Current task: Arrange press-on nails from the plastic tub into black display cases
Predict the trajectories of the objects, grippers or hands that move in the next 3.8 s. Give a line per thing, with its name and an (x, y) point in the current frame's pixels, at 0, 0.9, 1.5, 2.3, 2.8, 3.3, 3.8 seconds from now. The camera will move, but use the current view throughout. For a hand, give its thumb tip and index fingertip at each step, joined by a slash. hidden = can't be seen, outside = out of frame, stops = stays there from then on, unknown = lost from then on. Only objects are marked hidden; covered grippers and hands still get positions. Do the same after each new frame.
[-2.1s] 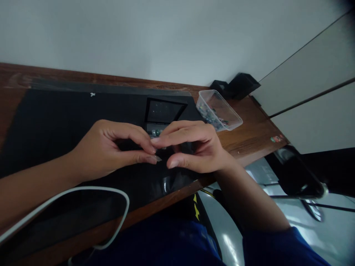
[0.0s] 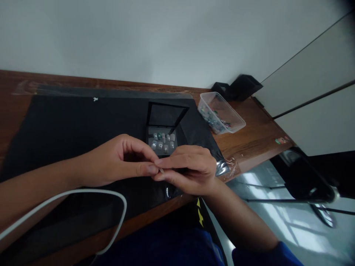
small silvery press-on nail: (160, 169) (154, 161) (152, 165) (152, 168) (153, 170) (154, 165) (159, 158)
left hand: (160, 171)/(160, 174) (158, 172)/(158, 162) (151, 172)/(149, 169) (154, 174)/(148, 172) (155, 180)/(146, 176) (156, 174)/(151, 170) (155, 172)/(153, 162)
right hand: (154, 180)/(153, 167) (154, 166)/(154, 159) (153, 172)/(155, 161) (152, 178)/(151, 167) (152, 180)/(151, 169) (152, 176)/(149, 163) (153, 170)/(155, 157)

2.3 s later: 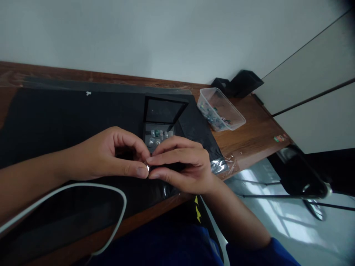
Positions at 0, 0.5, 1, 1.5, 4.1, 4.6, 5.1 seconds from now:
small silvery press-on nail: (148, 167) (149, 169) (150, 163) (156, 157) (165, 143) (166, 140) (166, 144)
left hand: (151, 173)/(144, 171) (151, 179)/(142, 175) (152, 173)/(148, 168) (152, 171)/(149, 160) (153, 160)/(134, 147) (142, 154)/(132, 142) (153, 160)/(140, 144)
right hand: (148, 177)/(147, 166) (148, 180)/(146, 168) (148, 175)/(145, 162) (150, 169)/(152, 155) (158, 147)/(153, 138) (158, 147)/(153, 134) (158, 150)/(153, 141)

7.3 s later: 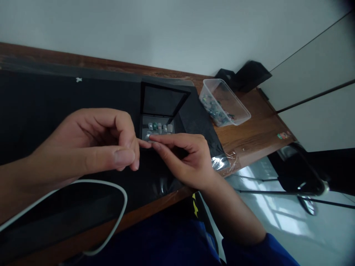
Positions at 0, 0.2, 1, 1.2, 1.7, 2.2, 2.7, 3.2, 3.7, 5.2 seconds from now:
small silvery press-on nail: (151, 143) (152, 143) (154, 149) (154, 148) (149, 149) (186, 122) (171, 138) stops
left hand: (143, 147)/(124, 158) (139, 147)/(126, 156) (134, 153)/(126, 155) (131, 149)/(124, 152) (126, 139)/(119, 148) (146, 145)/(144, 146) (147, 154)/(159, 143) (145, 145)/(154, 138) (145, 137)/(150, 135) (130, 122)/(147, 129)
right hand: (153, 144)/(144, 140) (152, 145)/(145, 141) (147, 155)/(140, 145) (147, 154)/(140, 144) (147, 154)/(138, 148) (189, 124)/(184, 120) (174, 138)/(173, 141) (172, 140)/(169, 133) (171, 138)/(164, 131) (180, 132)/(187, 113)

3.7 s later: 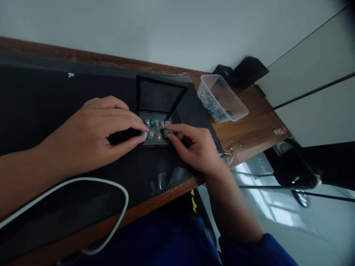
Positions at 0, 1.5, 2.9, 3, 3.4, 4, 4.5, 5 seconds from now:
black display case with clear window: (157, 117) (157, 117) (156, 125) (156, 128) (155, 129) (155, 130) (148, 122) (147, 107)
left hand: (143, 134)/(148, 132) (126, 117)/(144, 126) unknown
right hand: (169, 135)/(162, 128) (179, 129)/(185, 109) (167, 129)/(160, 130) (169, 142)/(160, 139) (166, 149)/(150, 106) (164, 150)/(151, 108) (150, 145)/(137, 89) (137, 115)/(151, 116)

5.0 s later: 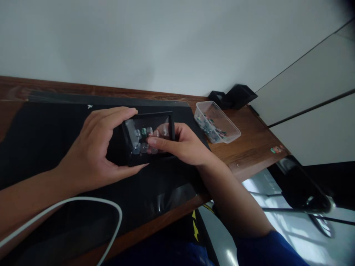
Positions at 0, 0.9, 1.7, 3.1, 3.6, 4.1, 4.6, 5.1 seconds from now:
black display case with clear window: (149, 137) (145, 135) (140, 128) outside (55, 87) (65, 90) (54, 75) (87, 95)
left hand: (147, 158)/(138, 107) (141, 146)/(141, 143) (139, 142)/(138, 138) (19, 64)/(7, 74) (43, 78)/(37, 85) (60, 86)/(55, 90) (67, 84)/(59, 87) unknown
right hand: (142, 149)/(152, 145) (142, 138)/(154, 138) (144, 143)/(152, 137) (162, 112)/(168, 110) (182, 105)/(184, 103) (211, 98)/(211, 104) (211, 108)/(214, 114) (193, 98)/(198, 95)

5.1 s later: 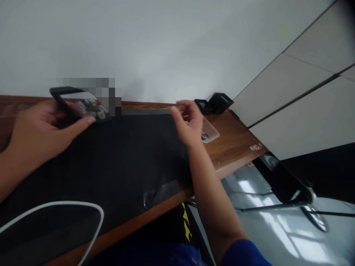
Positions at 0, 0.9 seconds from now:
black display case with clear window: (79, 108) (135, 136)
right hand: (169, 107)/(176, 104) (142, 140)/(147, 138)

